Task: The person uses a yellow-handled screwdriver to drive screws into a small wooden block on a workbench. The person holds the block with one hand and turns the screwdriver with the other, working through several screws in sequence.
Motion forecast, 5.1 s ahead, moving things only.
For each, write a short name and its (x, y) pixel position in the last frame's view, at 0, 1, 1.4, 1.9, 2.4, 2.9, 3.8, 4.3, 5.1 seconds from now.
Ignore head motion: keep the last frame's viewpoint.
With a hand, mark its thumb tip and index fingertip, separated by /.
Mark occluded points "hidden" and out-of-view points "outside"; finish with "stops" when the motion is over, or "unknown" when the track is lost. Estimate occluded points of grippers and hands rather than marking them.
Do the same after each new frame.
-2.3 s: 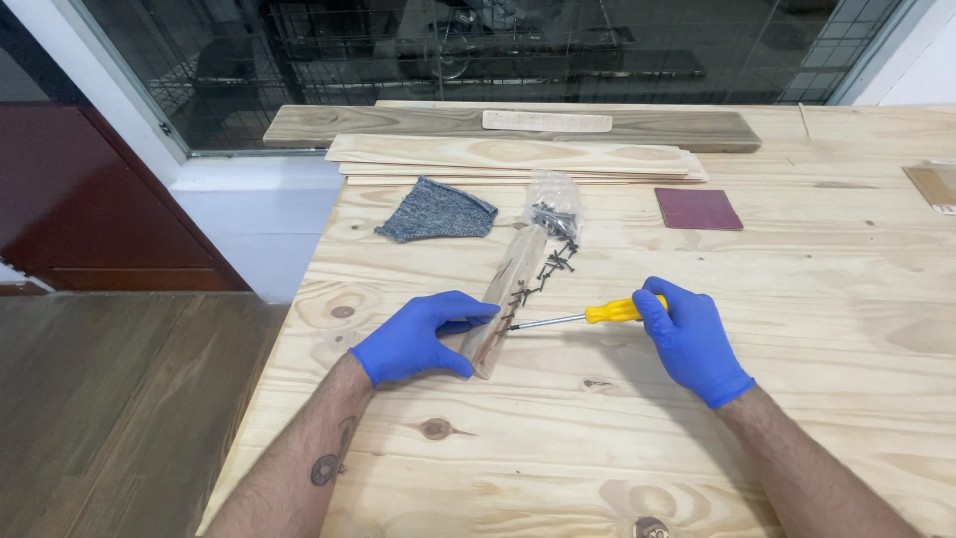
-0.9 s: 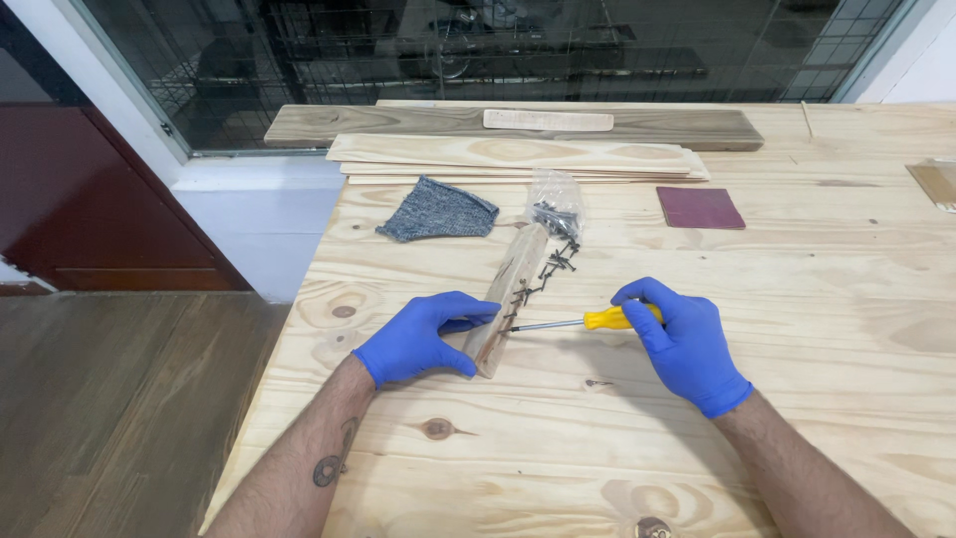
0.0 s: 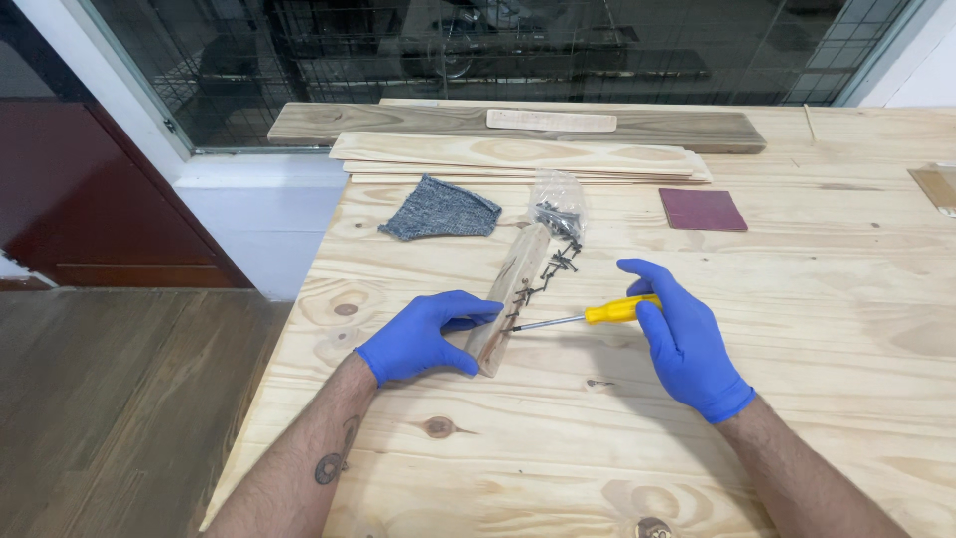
right hand: (639, 300)/(623, 270) (638, 313)/(624, 264) (633, 308)/(616, 269) (629, 318)/(620, 270) (641, 310)/(622, 276) (643, 301)/(617, 273) (639, 303)/(622, 291) (634, 311)/(626, 301) (638, 302)/(623, 286)

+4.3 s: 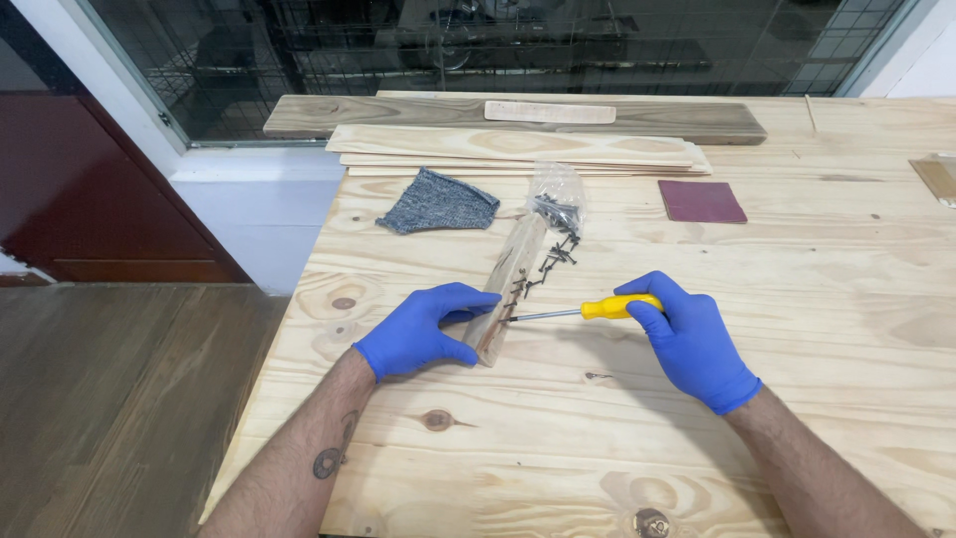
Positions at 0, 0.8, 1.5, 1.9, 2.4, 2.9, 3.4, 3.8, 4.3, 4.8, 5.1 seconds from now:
yellow-handled screwdriver: (596, 309) (595, 307) (595, 310) (595, 309) (637, 273) (641, 274) (656, 265) (635, 278) (627, 289) stops
small wooden block: (506, 287) (504, 285) (506, 286) (508, 285) (511, 263) (535, 243) (519, 258) stops
left hand: (477, 362)/(496, 299) (477, 363)/(495, 300) (478, 361)/(495, 298) (480, 360)/(497, 299) (503, 328)/(501, 300) (539, 298)/(548, 284) (543, 287)/(554, 285) (496, 275)/(507, 266) (510, 274)/(511, 268) (517, 283)/(518, 276) (517, 293)/(518, 285)
right hand: (634, 305)/(626, 295) (638, 296)/(622, 279) (629, 307)/(620, 291) (631, 302)/(624, 300) (680, 268)/(658, 267) (681, 270)/(662, 270) (700, 263)/(679, 260) (683, 274)/(659, 269) (674, 283)/(644, 280) stops

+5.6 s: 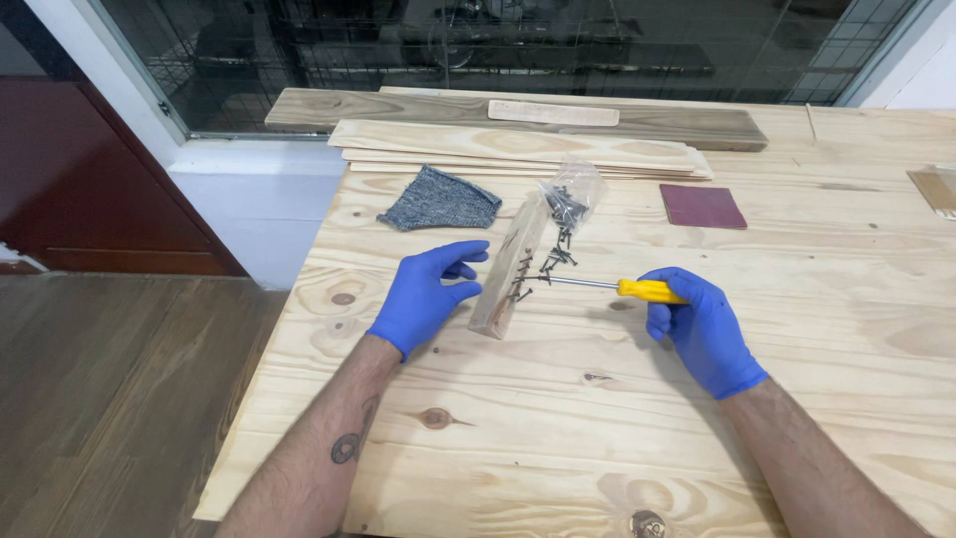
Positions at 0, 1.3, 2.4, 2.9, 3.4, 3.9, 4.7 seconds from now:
yellow-handled screwdriver: (630, 288) (609, 301) (604, 304) stops
black screw: (536, 278) (514, 309) stops
left hand: (483, 291)/(486, 247) (492, 337)/(493, 290) stops
right hand: (668, 279)/(640, 278) (652, 299)/(633, 281) (650, 291)/(641, 254) (646, 296)/(634, 267) (647, 294)/(632, 275) (646, 295)/(630, 278) (642, 300)/(625, 283)

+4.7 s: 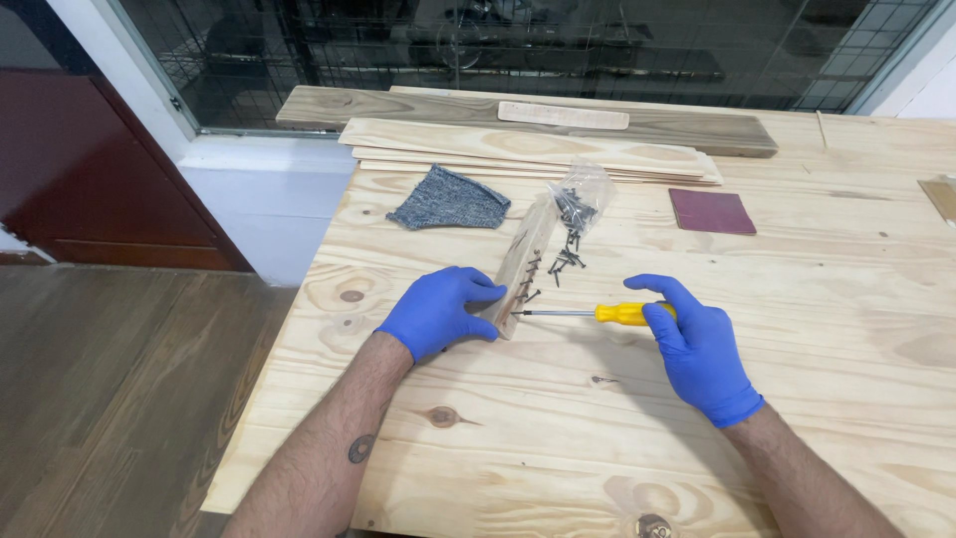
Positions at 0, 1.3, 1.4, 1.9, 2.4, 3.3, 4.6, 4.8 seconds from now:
yellow-handled screwdriver: (609, 312) (605, 313) (604, 315) (600, 312) (602, 313) (605, 309) (650, 292) (649, 298)
left hand: (500, 335)/(500, 292) (500, 334)/(500, 292) (501, 334)/(500, 292) (498, 333)/(499, 291) (498, 331)/(499, 290) (508, 332)/(501, 288) (543, 320)/(544, 319) (537, 294)/(537, 292)
right hand: (653, 304)/(636, 287) (653, 309)/(634, 285) (650, 309)/(632, 289) (645, 314)/(631, 290) (642, 315)/(627, 286) (645, 309)/(634, 291) (698, 288)/(679, 279) (697, 294)/(677, 285)

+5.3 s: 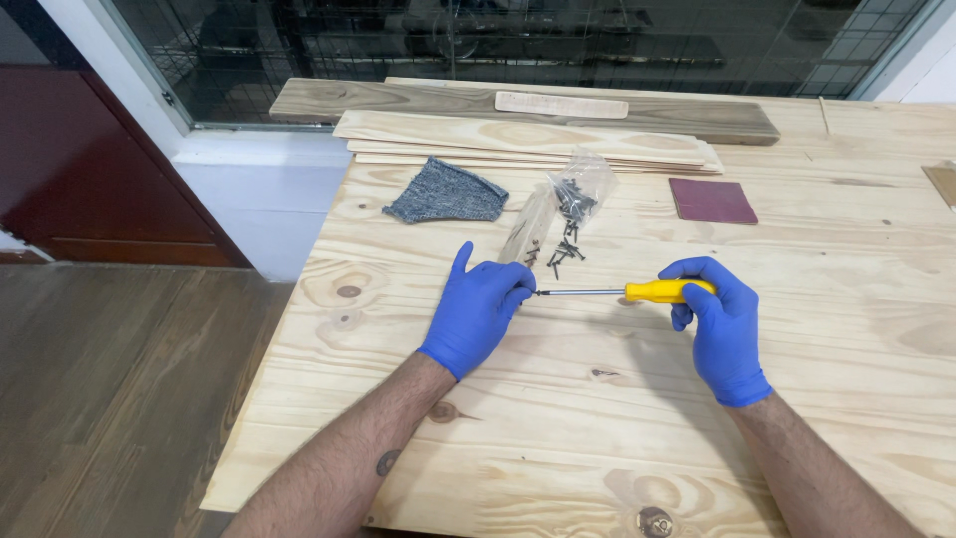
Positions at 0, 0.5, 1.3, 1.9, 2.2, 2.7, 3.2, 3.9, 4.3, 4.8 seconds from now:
yellow-handled screwdriver: (638, 291) (634, 293) (624, 299) (613, 303) (613, 304) (613, 304) (609, 304) stops
black screw: (536, 293) (534, 295) (526, 306) (515, 311) stops
left hand: (530, 289)/(529, 288) (527, 292)/(533, 281) (503, 326)/(507, 270) (494, 325)/(511, 280) stops
right hand: (687, 287)/(667, 278) (682, 286)/(660, 279) (668, 287)/(645, 287) (655, 292)/(635, 292) (654, 291)/(636, 292) (653, 292)/(635, 292) (654, 291)/(640, 292) (655, 294)/(639, 277) (656, 294)/(634, 272) (656, 291)/(632, 265)

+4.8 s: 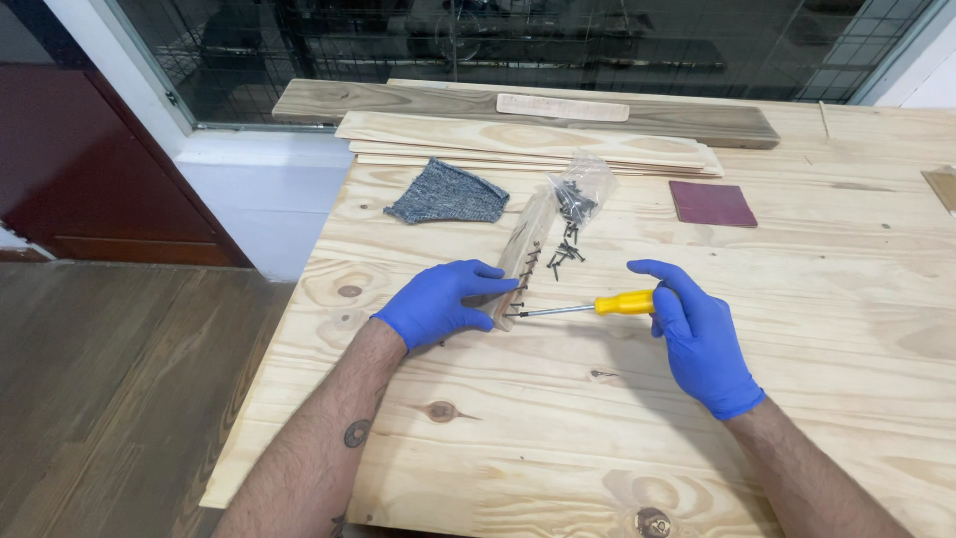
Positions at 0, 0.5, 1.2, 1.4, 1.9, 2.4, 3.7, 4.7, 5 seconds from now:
yellow-handled screwdriver: (608, 305) (608, 305) (604, 312) (603, 309) (605, 306) (602, 310) (632, 271) (642, 301) (641, 297)
left hand: (497, 326)/(515, 283) (498, 326)/(514, 284) (501, 325)/(517, 283) (502, 326)/(516, 285) (502, 326)/(514, 283) (502, 327)/(517, 284) (540, 338)/(532, 306) (532, 324)/(543, 309) (546, 338)/(553, 292)
right hand: (660, 293)/(636, 267) (659, 295)/(635, 282) (653, 304)/(637, 290) (655, 307)/(635, 280) (652, 294)/(640, 282) (648, 308)/(641, 300) (669, 273)/(659, 265) (687, 275)/(668, 278) (690, 274)/(667, 279)

